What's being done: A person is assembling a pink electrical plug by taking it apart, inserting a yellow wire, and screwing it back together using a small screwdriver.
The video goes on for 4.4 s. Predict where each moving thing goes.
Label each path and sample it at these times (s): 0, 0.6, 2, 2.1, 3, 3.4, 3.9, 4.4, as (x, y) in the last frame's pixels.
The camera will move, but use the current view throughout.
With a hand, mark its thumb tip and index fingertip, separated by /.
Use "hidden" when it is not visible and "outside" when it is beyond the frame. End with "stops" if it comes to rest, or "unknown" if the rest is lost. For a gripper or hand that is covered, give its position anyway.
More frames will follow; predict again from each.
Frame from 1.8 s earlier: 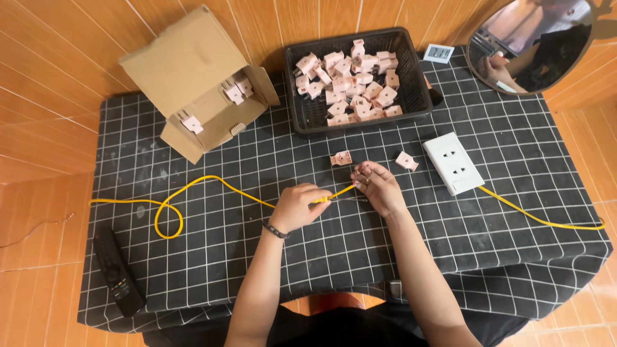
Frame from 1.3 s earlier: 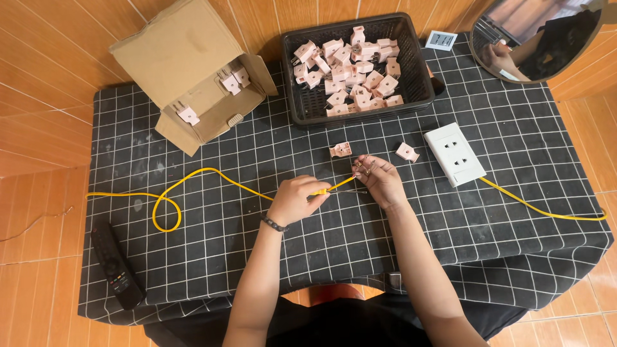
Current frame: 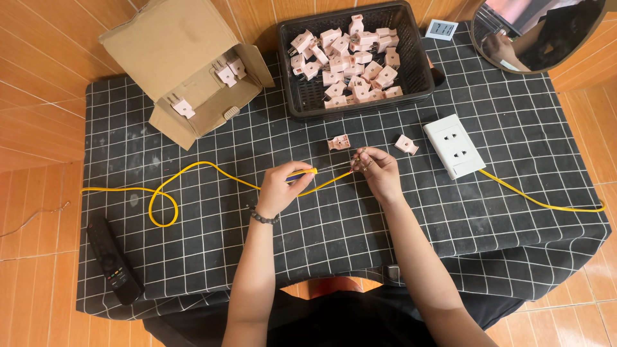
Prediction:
small yellow-handled screwdriver: (312, 172) (311, 173) (312, 171) (315, 169) (312, 172) (276, 154) stops
metal plug prongs: (357, 163) (355, 164) (356, 164) (356, 163) (357, 163) (354, 165) (364, 161) (348, 146)
left hand: (313, 173)/(312, 168) (308, 171)/(309, 169) (307, 167)/(314, 156) (310, 171)/(320, 164) (313, 169)/(313, 163) (279, 155)/(277, 149) (337, 184)/(341, 176) (332, 177)/(334, 169)
right hand: (361, 153)/(358, 149) (353, 159)/(352, 156) (355, 157)/(353, 154) (355, 156)/(353, 153) (355, 156)/(354, 153) (351, 157)/(351, 153) (367, 153)/(367, 149) (400, 153)/(404, 138)

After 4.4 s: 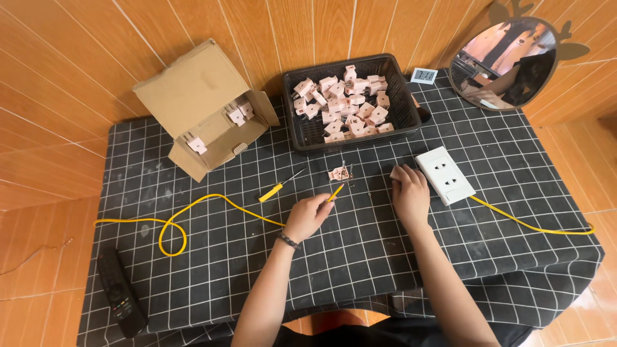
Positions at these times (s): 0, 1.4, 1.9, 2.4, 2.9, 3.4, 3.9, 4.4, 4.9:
yellow electrical wire: (215, 195) (222, 194) (221, 194) (227, 199) (233, 203) (234, 205) (231, 199) (226, 208) (226, 210)
pink plug housing base half: hidden (355, 177) (356, 181) (360, 181) (360, 182) (360, 181) (355, 185) (338, 207) (336, 210)
metal plug prongs: (346, 175) (352, 177) (354, 178) (362, 178) (364, 177) (364, 176) (356, 178) (336, 198) (333, 200)
left hand: (333, 204)/(334, 197) (333, 206)/(345, 186) (333, 207)/(345, 187) (343, 212)/(356, 193) (350, 215)/(361, 195) (358, 224)/(363, 198) (343, 206)/(346, 205) (331, 197)/(335, 192) (330, 196)/(334, 198)
right hand: (395, 182)/(397, 168) (351, 185)/(350, 165) (353, 180)/(349, 170) (363, 173)/(353, 169) (366, 173)/(353, 170) (367, 172)/(352, 169) (361, 175)/(345, 176) (337, 196)/(328, 207) (336, 202)/(326, 211)

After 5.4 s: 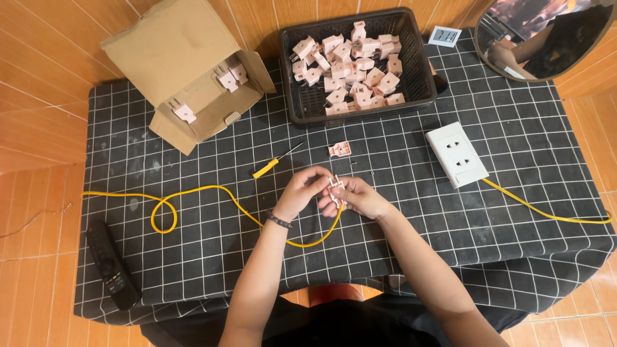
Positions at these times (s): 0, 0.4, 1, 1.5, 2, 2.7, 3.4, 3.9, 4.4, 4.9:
pink plug housing base half: (336, 189) (344, 179) (340, 175) (337, 180) (347, 169) (343, 173) (341, 177) (345, 177) (339, 181) (321, 168)
pink plug housing cover half: (339, 149) (339, 149) (339, 149) (341, 147) (320, 157) (341, 171) (338, 174) (343, 175) (337, 179) (321, 166)
metal plug prongs: (334, 179) (346, 168) (345, 167) (346, 164) (348, 162) hidden hidden hidden hidden hidden
left hand: (329, 178)/(333, 175) (345, 195)/(343, 163) (336, 188)/(336, 162) (345, 156)/(344, 147) (322, 166)/(320, 149) (338, 183)/(343, 170) (335, 186)/(339, 176) (341, 192)/(345, 176) (345, 182)/(343, 177) (320, 157)/(321, 158)
right hand: (331, 189)/(321, 194) (338, 169)/(330, 171) (335, 169)/(326, 169) (331, 176)/(321, 178) (342, 165)/(333, 164) (337, 168)/(329, 167) (344, 184)/(328, 169) (330, 182)/(329, 167) (328, 190)/(342, 147) (355, 169)/(355, 163)

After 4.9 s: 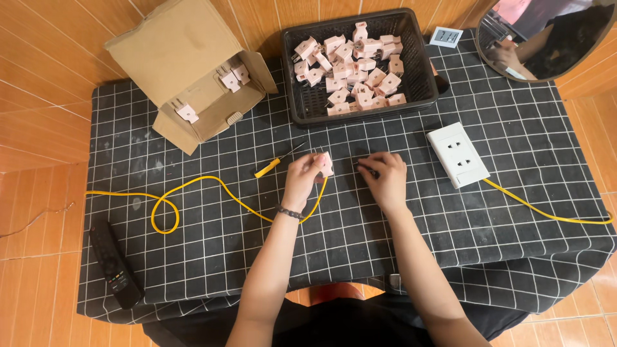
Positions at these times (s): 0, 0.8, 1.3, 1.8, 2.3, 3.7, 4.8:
left hand: (325, 155)/(326, 157) (334, 158)/(331, 158) (338, 161)/(334, 160) (339, 163)/(336, 162) (335, 158)/(333, 157) (326, 159)/(328, 157) (326, 156)/(333, 154)
right hand: (360, 167)/(360, 162) (354, 168)/(357, 167) (337, 175)/(342, 174) (335, 173)/(344, 161) (377, 162)/(377, 158) (334, 160)/(330, 160) (333, 162)/(328, 163)

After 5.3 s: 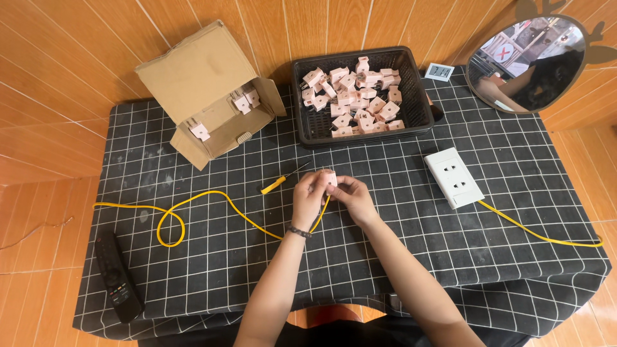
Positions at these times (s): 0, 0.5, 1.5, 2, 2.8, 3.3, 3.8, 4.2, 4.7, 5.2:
small yellow-handled screwdriver: (281, 179) (287, 179) (319, 183) (323, 185) (319, 183) (318, 184) (319, 183) (318, 184) (318, 182) (309, 175)
pink plug housing base half: (331, 180) (363, 171) stops
pink plug housing cover half: (329, 179) (363, 169) (361, 165) (361, 166) stops
metal plug prongs: (346, 164) (363, 158) hidden hidden (357, 159) (355, 159) (355, 159) (354, 158) (355, 158) hidden
left hand: (327, 174)/(330, 171) (287, 185)/(290, 170) (318, 186)/(319, 180) (324, 188)/(326, 184) (317, 185)/(322, 181) (314, 183)/(314, 167) (315, 180)/(311, 164) (313, 180)/(313, 168) (318, 182)/(314, 170) (308, 178)/(303, 168)
right hand: (326, 186)/(327, 180) (359, 171)/(360, 173) (355, 172)/(357, 168) (355, 173)/(359, 170) (352, 177)/(362, 174) (351, 177)/(360, 173) (351, 178)/(359, 174) (351, 177)/(359, 174) (349, 175)/(357, 173) (353, 174)/(353, 173)

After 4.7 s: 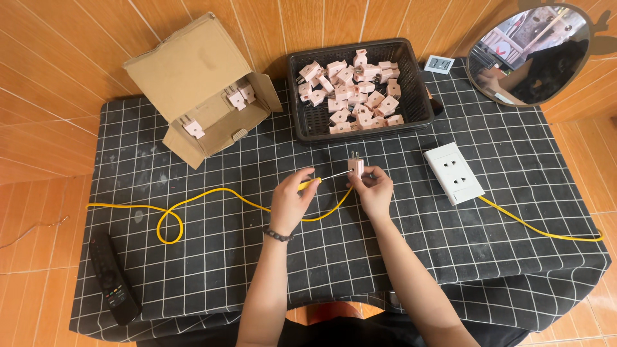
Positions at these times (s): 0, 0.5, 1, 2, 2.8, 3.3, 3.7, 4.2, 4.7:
small yellow-handled screwdriver: (317, 180) (308, 174) (305, 185) (309, 181) (326, 191) (323, 190) (324, 185) stops
yellow electrical wire: (223, 189) (219, 187) (210, 185) (217, 189) (220, 188) (219, 188) (220, 187) stops
pink plug housing base half: (360, 168) (359, 168) (332, 188) (357, 171) (365, 168) stops
pink plug housing cover half: (355, 168) (358, 167) (331, 186) (356, 170) (364, 166) (361, 168) stops
left hand: (318, 181)/(314, 168) (307, 177)/(302, 166) (340, 189)/(340, 172) (302, 189)/(303, 171) (324, 191)/(324, 189) (316, 186)/(322, 196) (327, 187)/(326, 181) (320, 185)/(326, 176) (315, 181)/(312, 169)
right hand: (349, 173)/(357, 171) (354, 171)/(354, 170) (328, 197)/(333, 189) (352, 176)/(352, 175) (359, 174)/(364, 173) stops

